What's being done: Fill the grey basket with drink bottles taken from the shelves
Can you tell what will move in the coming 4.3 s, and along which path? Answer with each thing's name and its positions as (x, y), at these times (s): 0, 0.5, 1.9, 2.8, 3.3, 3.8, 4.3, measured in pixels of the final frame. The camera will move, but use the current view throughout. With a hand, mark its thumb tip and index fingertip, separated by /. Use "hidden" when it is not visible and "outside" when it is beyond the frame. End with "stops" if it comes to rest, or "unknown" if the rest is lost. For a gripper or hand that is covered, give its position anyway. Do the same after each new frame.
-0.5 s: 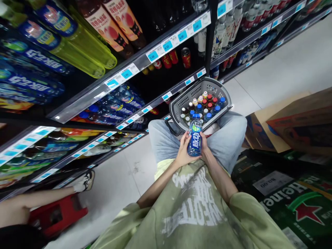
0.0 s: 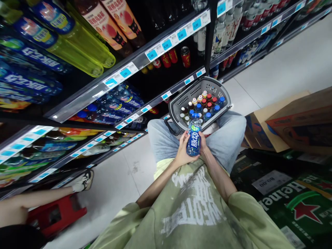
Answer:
left hand: (199, 156)/(190, 134) (200, 157)/(190, 134) (199, 156)/(190, 135) (194, 150)/(187, 134) (193, 149)/(187, 139) (198, 152)/(194, 141) (198, 155)/(194, 139)

